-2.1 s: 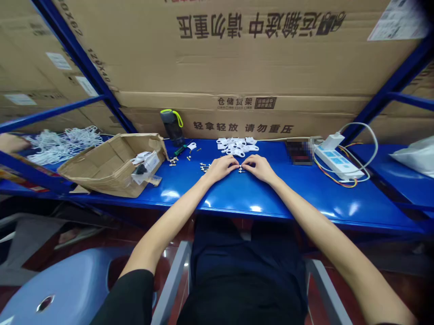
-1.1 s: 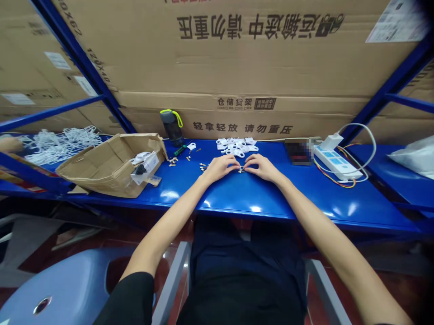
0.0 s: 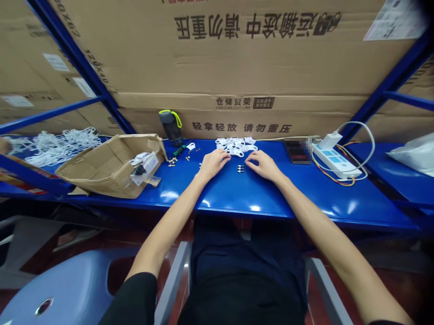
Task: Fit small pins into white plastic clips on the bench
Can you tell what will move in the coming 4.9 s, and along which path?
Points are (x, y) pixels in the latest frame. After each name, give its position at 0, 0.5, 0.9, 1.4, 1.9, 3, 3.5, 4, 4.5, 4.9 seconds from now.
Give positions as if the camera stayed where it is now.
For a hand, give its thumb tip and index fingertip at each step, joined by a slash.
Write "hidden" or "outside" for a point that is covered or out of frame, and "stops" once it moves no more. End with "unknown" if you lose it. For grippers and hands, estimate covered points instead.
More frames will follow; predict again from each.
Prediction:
small brass pin: hidden hidden hidden (225, 157) (230, 157) (238, 159) stops
small white plastic clip: hidden (261, 159) (261, 159) (261, 159) (259, 159) (242, 160) stops
left hand: (229, 158)/(230, 159) (224, 160)/(224, 157) (225, 158)/(225, 158) (225, 158)/(226, 160) (232, 158)/(231, 159) (237, 160)/(238, 160) stops
right hand: (247, 162)/(245, 164) (263, 154)/(259, 156) (264, 154)/(260, 156) (265, 154)/(262, 156) (260, 158)/(260, 160) (244, 160)/(243, 160) stops

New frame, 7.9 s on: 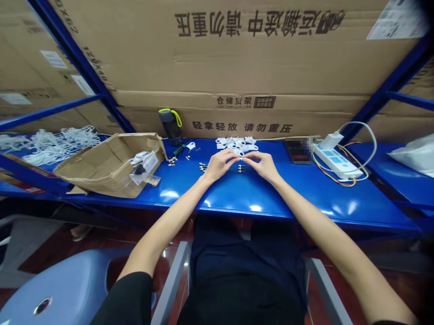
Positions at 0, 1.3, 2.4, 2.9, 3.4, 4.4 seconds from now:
left hand: (240, 159)/(240, 159) (234, 160)/(235, 160) (234, 190)/(234, 178) stops
right hand: (242, 159)/(242, 160) (245, 162)/(243, 163) (251, 191)/(253, 177) stops

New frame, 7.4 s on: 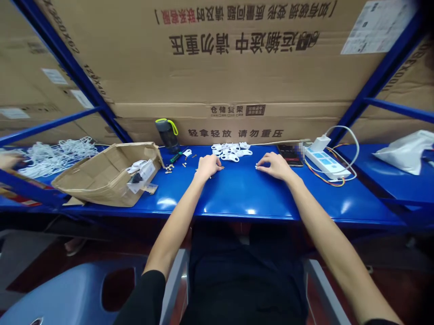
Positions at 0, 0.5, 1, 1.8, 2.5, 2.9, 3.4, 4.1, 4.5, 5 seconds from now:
small brass pin: (223, 168) (237, 174) (235, 175) (242, 167) (243, 166) (244, 165) (244, 162) (241, 161) (244, 162) (245, 162)
small white plastic clip: (256, 167) (254, 167) (237, 175) (244, 167) (245, 165) (246, 165) (247, 162) (253, 168) (252, 163) (250, 162)
left hand: (221, 169)/(220, 167) (235, 174)/(236, 169) (235, 175)/(236, 175) (242, 168)/(243, 167) (244, 167)/(243, 166) (244, 166)/(244, 164) stops
right hand: (257, 167)/(258, 167) (255, 166)/(255, 168) (238, 175)/(238, 175) (245, 166)/(244, 168) (247, 165)/(244, 167) (247, 166)/(245, 167) (249, 163)/(246, 164) (254, 168)/(253, 169) (252, 164)/(251, 165) (249, 163)/(250, 164)

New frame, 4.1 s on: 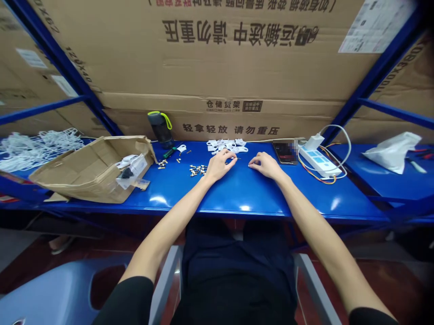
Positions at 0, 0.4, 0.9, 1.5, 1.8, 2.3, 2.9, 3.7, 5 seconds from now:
small white plastic clip: (249, 165) (247, 160) (246, 159) stops
right hand: (250, 165)/(249, 166) (248, 162)/(247, 162) (245, 160)/(246, 161) (245, 159)/(244, 158) stops

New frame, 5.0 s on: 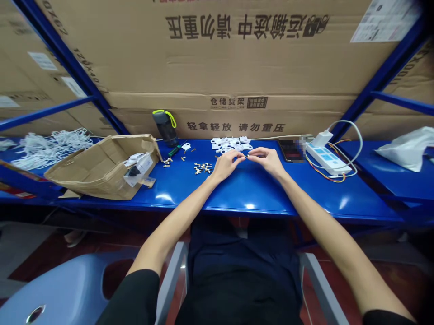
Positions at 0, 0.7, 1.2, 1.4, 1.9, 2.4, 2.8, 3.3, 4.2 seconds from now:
small brass pin: (245, 158) (245, 158) (244, 162) (244, 162) (244, 162) (245, 166) (244, 166) (244, 166) (241, 170)
small white plastic clip: (248, 157) (246, 158) (245, 161) (245, 162) (246, 162) (245, 166) (245, 166) (245, 166) (240, 170)
left hand: (246, 158)/(245, 159) (245, 159)/(245, 160) (245, 162)/(244, 163) (245, 162)/(243, 163) (244, 162)/(242, 163) (241, 161)/(241, 163) (244, 166)/(243, 166) (244, 166)/(243, 167) (230, 156)/(228, 159)
right hand: (247, 158)/(248, 155) (246, 159)/(246, 159) (245, 161)/(245, 163) (246, 161)/(245, 163) (245, 161)/(245, 164) (249, 159)/(247, 160) (247, 165)/(243, 165) stops

